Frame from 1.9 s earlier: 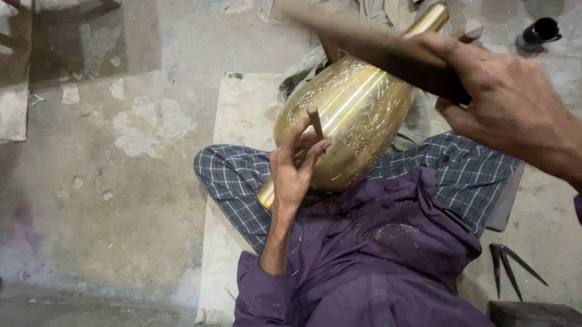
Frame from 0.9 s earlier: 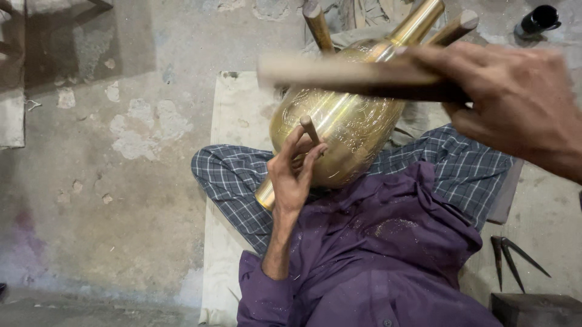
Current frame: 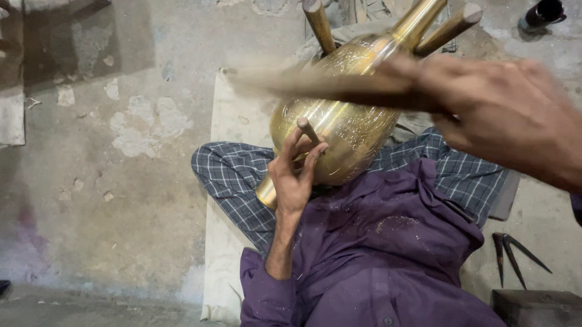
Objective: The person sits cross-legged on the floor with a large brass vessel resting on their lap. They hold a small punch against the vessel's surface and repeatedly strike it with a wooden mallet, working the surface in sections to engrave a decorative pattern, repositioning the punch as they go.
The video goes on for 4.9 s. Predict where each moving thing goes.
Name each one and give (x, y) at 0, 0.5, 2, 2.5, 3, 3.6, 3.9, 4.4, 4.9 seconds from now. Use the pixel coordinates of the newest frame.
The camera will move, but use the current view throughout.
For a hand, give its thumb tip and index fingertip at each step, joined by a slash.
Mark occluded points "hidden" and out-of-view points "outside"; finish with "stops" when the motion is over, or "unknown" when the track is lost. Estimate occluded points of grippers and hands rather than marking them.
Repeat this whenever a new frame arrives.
wooden mallet stick: (373, 91) (369, 93) (388, 112) (396, 119) (412, 139) (405, 136) (407, 135) (406, 141) (407, 151)
small engraving punch: (310, 134) (313, 138) (318, 150) (321, 152) (323, 155) (325, 160) (326, 157) (328, 162) (291, 140)
left hand: (318, 147)/(302, 123) (321, 151)/(307, 127) (322, 162)/(314, 140) (324, 165)/(318, 145) (325, 165)/(322, 153) (324, 166)/(322, 150) (326, 169)/(323, 154) (327, 172)/(327, 159) (326, 174)/(331, 164)
right hand: (432, 103)/(391, 61) (430, 109)/(393, 71) (427, 126)/(410, 95) (429, 130)/(420, 104) (435, 141)/(423, 117) (435, 129)/(423, 117) (428, 137)/(425, 117) (425, 140)/(425, 124) (428, 146)/(430, 133)

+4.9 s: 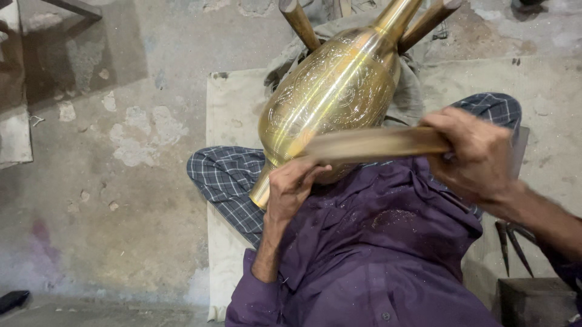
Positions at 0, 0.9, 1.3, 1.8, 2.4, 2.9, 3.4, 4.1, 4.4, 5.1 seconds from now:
wooden mallet stick: (400, 143) (405, 156) (384, 155) (396, 156) (481, 168) (444, 139) (430, 132) (451, 133) (418, 144) (435, 161)
small engraving punch: (285, 139) (231, 109) (255, 105) (263, 112) (270, 95) (341, 116) (355, 125) (361, 130) (359, 132) (363, 135)
left hand: (321, 171)/(324, 161) (230, 104)/(246, 107) (254, 103)/(268, 110) (263, 108)/(278, 112) (276, 107)/(269, 83) (337, 139)/(343, 98) (340, 145)/(359, 113) (342, 149)/(361, 119) (342, 148)/(363, 121) (343, 148)/(363, 124)
right hand: (421, 136)/(422, 123) (385, 196)/(380, 165) (367, 197)/(369, 172) (381, 206)/(376, 178) (426, 191)/(436, 168) (417, 186)/(434, 158) (409, 180)/(422, 161) (419, 178)/(434, 158) (420, 182)/(438, 166) (421, 187)/(437, 172)

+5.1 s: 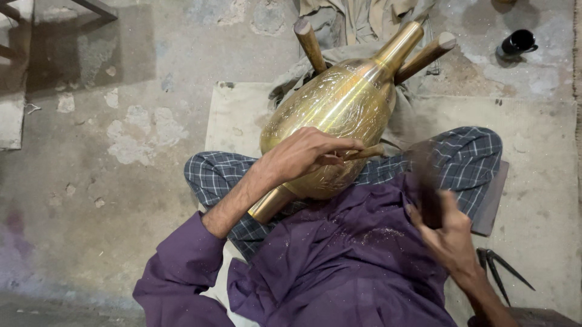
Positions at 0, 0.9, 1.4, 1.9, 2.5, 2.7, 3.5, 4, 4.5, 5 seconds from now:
wooden mallet stick: (427, 186) (459, 189) (466, 192) (466, 196) (415, 188) (410, 195) (418, 196) (433, 194) (448, 205) (442, 209)
small engraving punch: (363, 154) (364, 160) (365, 163) (365, 166) (365, 169) (365, 171) (365, 174) (361, 173) stops
left hand: (342, 165)/(364, 144) (341, 166)/(366, 149) (344, 169)/(365, 154) (343, 171)/(367, 157) (342, 170)/(363, 162) (345, 168)/(367, 161) (340, 173)/(363, 165) stops
right hand: (413, 209)/(429, 197) (408, 213)/(423, 206) (405, 212)/(419, 208) (404, 213)/(417, 214) (400, 216)/(414, 211) (401, 213)/(412, 213) (401, 215)/(414, 213) (398, 218)/(411, 217) stops

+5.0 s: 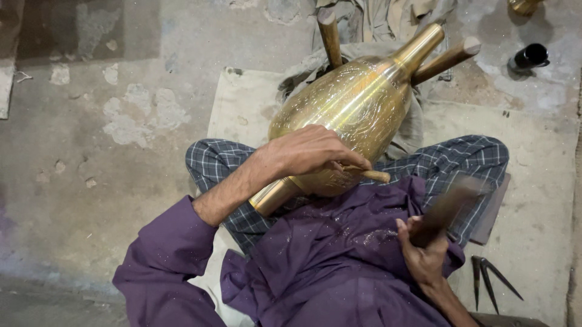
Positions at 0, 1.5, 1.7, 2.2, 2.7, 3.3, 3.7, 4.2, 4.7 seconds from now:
wooden mallet stick: (443, 213) (439, 150) (416, 152) (408, 156) (429, 155) (433, 182) (435, 170) (426, 138) (393, 114)
small engraving punch: (368, 174) (352, 146) (351, 146) (353, 151) (348, 151) (350, 155) (353, 159) (309, 140) (314, 142)
left hand: (347, 166)/(369, 164) (335, 161)/(354, 134) (334, 162)/(354, 135) (332, 164)/(355, 143) (329, 165)/(350, 140) (330, 168)/(351, 147) (330, 167)/(352, 149) (313, 153)/(307, 127) (317, 158)/(312, 130)
right hand: (401, 222)/(411, 222) (430, 189)/(449, 161) (425, 193)/(436, 161) (419, 192)/(427, 163) (417, 190)/(435, 171) (415, 185)/(430, 163) (412, 191)/(428, 170) (420, 183)/(439, 149) (426, 153)/(427, 104)

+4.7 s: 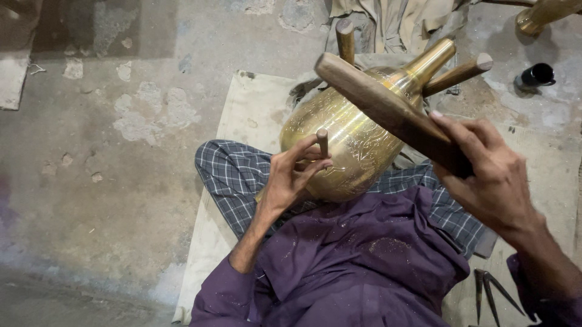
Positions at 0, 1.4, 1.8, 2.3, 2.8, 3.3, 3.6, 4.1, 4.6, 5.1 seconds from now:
wooden mallet stick: (405, 123) (397, 189) (392, 187) (390, 187) (454, 203) (436, 148) (420, 144) (428, 132) (450, 111) (449, 108)
small engraving punch: (324, 147) (262, 117) (272, 112) (255, 106) (288, 120) (317, 107) (322, 109) (328, 109) (335, 110) (335, 113)
left hand: (326, 163)/(322, 135) (264, 112)/(271, 117) (275, 110)/(285, 116) (258, 111)/(270, 117) (303, 131)/(283, 109) (325, 129)/(310, 92) (326, 130)/(318, 97) (331, 129)/(329, 99) (333, 131)/(332, 102) (334, 134)/(333, 103)
right hand: (436, 162)/(440, 114) (385, 233)/(382, 190) (378, 233)/(372, 200) (380, 228)/(377, 191) (407, 215)/(417, 205) (422, 195)/(440, 154) (424, 178)/(434, 139) (436, 154)/(427, 117) (463, 130)/(445, 89) (462, 132)/(447, 87)

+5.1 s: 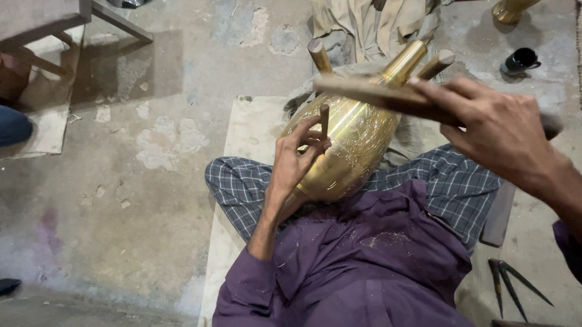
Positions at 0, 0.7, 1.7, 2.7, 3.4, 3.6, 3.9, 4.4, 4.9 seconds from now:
wooden mallet stick: (427, 106) (425, 101) (419, 103) (433, 121) (433, 125) (423, 119) (431, 129) (428, 134) (428, 137)
small engraving punch: (325, 124) (323, 127) (325, 132) (324, 141) (323, 147) (321, 147) (321, 150) (323, 156) (321, 160)
left hand: (326, 143)/(322, 115) (324, 145)/(316, 118) (326, 149)/(321, 126) (323, 159)/(318, 135) (325, 161)/(318, 138) (324, 162)/(318, 140) (325, 164)/(315, 142) (327, 168)/(319, 148) (325, 170)/(317, 152)
right hand: (445, 126)/(421, 88) (441, 124)/(419, 85) (448, 127)/(422, 86) (443, 133)/(419, 102) (443, 132)/(419, 105) (443, 138)/(416, 100) (439, 135)/(411, 112) (435, 142)/(408, 115) (439, 144)/(409, 122)

